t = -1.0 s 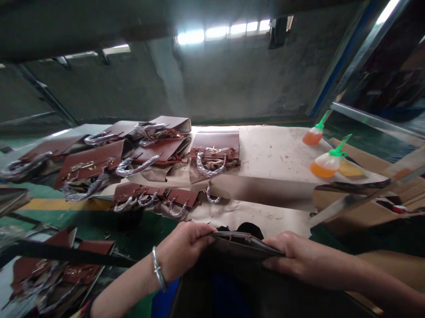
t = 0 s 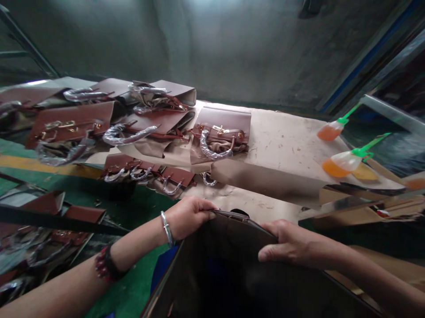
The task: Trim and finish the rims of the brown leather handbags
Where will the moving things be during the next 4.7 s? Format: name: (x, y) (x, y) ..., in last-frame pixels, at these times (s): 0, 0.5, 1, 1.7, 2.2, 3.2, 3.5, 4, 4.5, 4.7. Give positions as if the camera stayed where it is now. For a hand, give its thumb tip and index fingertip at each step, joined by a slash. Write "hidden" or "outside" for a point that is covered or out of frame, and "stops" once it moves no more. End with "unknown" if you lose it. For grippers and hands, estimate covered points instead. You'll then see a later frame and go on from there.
brown leather handbag: (236, 267) (237, 283) (223, 284) (221, 282) (223, 284) (224, 277) (228, 261) (236, 266) (243, 274) (244, 275)
left hand: (217, 217)/(221, 222) (218, 222)/(221, 225) (209, 221)/(213, 223) (208, 218)/(212, 220) (209, 219)/(212, 220) (214, 219)/(218, 223) (225, 223)/(220, 224) (228, 215)/(232, 215) (234, 216)/(238, 214) (238, 220)/(238, 218)
right hand: (260, 257)/(254, 251) (242, 232)/(238, 208) (217, 225)/(217, 215) (221, 218)/(221, 216) (223, 218)/(224, 218) (226, 211)/(222, 204) (230, 212)/(230, 220) (242, 218)/(239, 219) (245, 219)/(248, 226) (243, 220)/(245, 228)

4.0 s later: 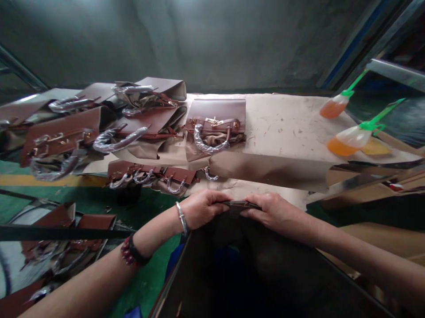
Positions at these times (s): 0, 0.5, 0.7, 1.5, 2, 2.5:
brown leather handbag: (242, 261) (250, 269) (251, 270) (252, 262) (244, 272) (239, 261)
left hand: (229, 210)/(234, 209) (235, 210)/(241, 207) (240, 214)/(241, 212) (236, 215)/(232, 218) (229, 230)/(232, 229) (226, 227)/(227, 223)
right hand: (245, 211)/(242, 212) (247, 212)/(252, 219) (245, 213)/(249, 221) (250, 227)/(253, 234) (253, 248)/(250, 252) (239, 235)/(245, 239)

